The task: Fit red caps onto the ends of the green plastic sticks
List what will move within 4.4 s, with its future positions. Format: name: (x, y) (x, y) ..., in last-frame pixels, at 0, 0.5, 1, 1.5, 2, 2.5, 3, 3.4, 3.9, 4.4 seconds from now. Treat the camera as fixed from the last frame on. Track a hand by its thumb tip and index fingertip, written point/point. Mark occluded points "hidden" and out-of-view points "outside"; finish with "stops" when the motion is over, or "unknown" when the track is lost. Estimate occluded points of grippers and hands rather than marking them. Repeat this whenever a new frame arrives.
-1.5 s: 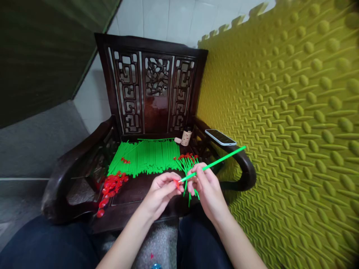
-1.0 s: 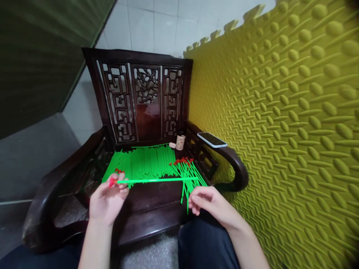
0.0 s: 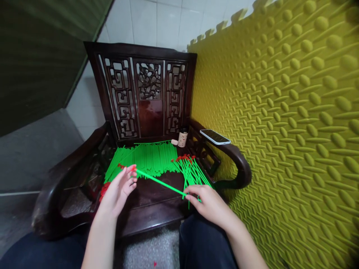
green stick with red cap: (162, 183) (203, 178) hidden hidden hidden hidden hidden hidden hidden hidden
left hand: (129, 170)/(135, 166) (124, 173)/(122, 167) (67, 195)/(61, 189) (77, 179)/(75, 162) (79, 179)/(76, 161) (79, 177)/(77, 160) (80, 175)/(77, 161) (105, 196)/(114, 190) (124, 184)/(128, 180) (123, 179)/(127, 181)
right hand: (188, 195)/(184, 197) (204, 182)/(207, 184) (199, 183)/(201, 183) (193, 185)/(194, 184) (193, 186)/(193, 186) (192, 187)/(193, 187) (191, 186)/(193, 186) (176, 178)/(177, 180) (146, 171)/(146, 168) (143, 166)/(144, 166)

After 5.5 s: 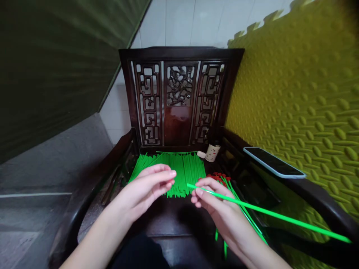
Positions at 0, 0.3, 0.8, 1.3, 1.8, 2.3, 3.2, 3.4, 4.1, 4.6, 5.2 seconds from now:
green plastic stick: (261, 211) (252, 203) (245, 203) (245, 207) (248, 207) (256, 202) (251, 221) (240, 227) (228, 236) (252, 230) (233, 232)
red cap: hidden (178, 180) (182, 185) (179, 185) (180, 188) (182, 190) (184, 185) (182, 190) (185, 194) (183, 196) (185, 190)
left hand: (175, 174)/(171, 169) (181, 183)/(178, 177) (183, 186)/(184, 187) (182, 187)/(181, 190) (184, 191)/(182, 194) (184, 194)/(187, 195) (184, 192)/(187, 187) (183, 195)/(187, 196) (186, 200)/(190, 203) (186, 201)/(188, 206) (184, 198)/(191, 194)
right hand: (197, 189)/(197, 188) (200, 186)/(198, 187) (194, 190)/(192, 191) (192, 192)/(192, 192) (193, 194)/(195, 198) (194, 192)/(199, 198) (196, 194)/(196, 197) (195, 201)/(193, 207) (195, 209)/(188, 208) (195, 204)/(195, 212) (197, 202)/(193, 205)

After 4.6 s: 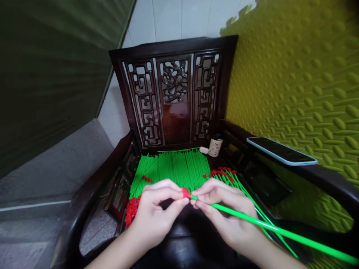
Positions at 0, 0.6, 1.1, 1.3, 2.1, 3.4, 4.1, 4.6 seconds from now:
green plastic stick: (264, 225) (242, 229) (235, 242) (224, 231) (221, 240) (191, 232) (225, 193) (229, 204)
red cap: (186, 194) (187, 187) (187, 191) (184, 186) (184, 191) (181, 184) (231, 157) hidden
left hand: (189, 199)/(192, 204) (187, 196)/(194, 191) (187, 196)/(190, 196) (184, 191)/(187, 190) (182, 196)/(192, 194) (178, 186)/(183, 183) (183, 192)/(187, 193) (180, 193)/(185, 195)
right hand: (199, 201)/(199, 210) (201, 199)/(196, 203) (203, 209)/(195, 207) (204, 211)/(193, 204) (205, 217)/(194, 215) (199, 218)/(179, 211) (228, 166)/(224, 161) (224, 183)/(224, 179)

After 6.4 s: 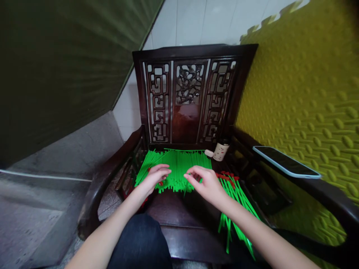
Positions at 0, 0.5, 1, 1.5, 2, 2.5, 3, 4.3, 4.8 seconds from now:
green plastic stick: hidden hidden (218, 155) (228, 156) (232, 152) (221, 155) (221, 153) (216, 158) (240, 152)
red cap: hidden (170, 166) (176, 171) (178, 176) (180, 182) (182, 181) (181, 178) (178, 181) (178, 181)
left hand: (171, 172)/(170, 168) (170, 164)/(168, 163) (175, 169)/(175, 166) (179, 176)/(179, 173) (182, 183)/(178, 182) (184, 185)/(181, 184) (183, 182)/(183, 176) (180, 181)/(178, 179) (181, 180)/(179, 178)
right hand: (187, 172)/(188, 177) (184, 192)/(183, 192) (196, 166)/(203, 159) (194, 168)/(206, 164) (194, 168)/(205, 165) (194, 166)/(205, 165) (195, 163)/(206, 161) (189, 165)/(200, 164) (187, 168)/(201, 165)

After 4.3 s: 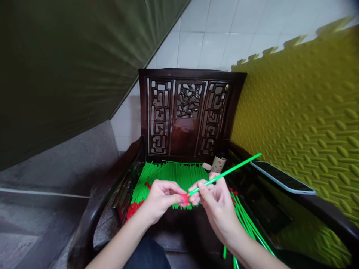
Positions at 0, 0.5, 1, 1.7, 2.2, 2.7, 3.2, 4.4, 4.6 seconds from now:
green plastic stick: (224, 174) (250, 169) (229, 166) (226, 167) (220, 169) (242, 169) (234, 169) (219, 174) (203, 174)
left hand: (189, 199)/(185, 196) (189, 197)/(185, 195) (192, 198)/(193, 196) (192, 198)/(191, 198) (188, 195)/(191, 194) (189, 198)/(188, 202) (191, 199)/(191, 196) (192, 201)/(191, 206) (186, 193)/(182, 201)
right hand: (198, 181)/(208, 180) (198, 185)/(210, 181) (200, 180)/(209, 176) (202, 178)/(208, 179) (203, 180)/(205, 177) (200, 191)/(205, 190) (203, 182)/(211, 185) (200, 182)/(205, 189) (215, 170)/(211, 173)

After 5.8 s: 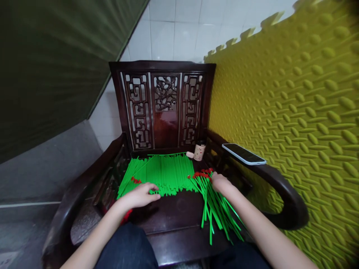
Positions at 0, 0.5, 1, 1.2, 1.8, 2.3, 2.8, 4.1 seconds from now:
green plastic stick: hidden hidden hidden hidden (172, 182) (170, 196) (178, 186) (202, 160)
red cap: hidden hidden (146, 190) (144, 191) hidden hidden (155, 178) (159, 181)
left hand: (160, 197)/(159, 192) (150, 199)/(147, 198) (150, 193)/(149, 192) (148, 194)/(147, 193) (147, 187)/(145, 186) (148, 181)/(148, 180) (158, 181)/(157, 177) (159, 181)/(162, 174)

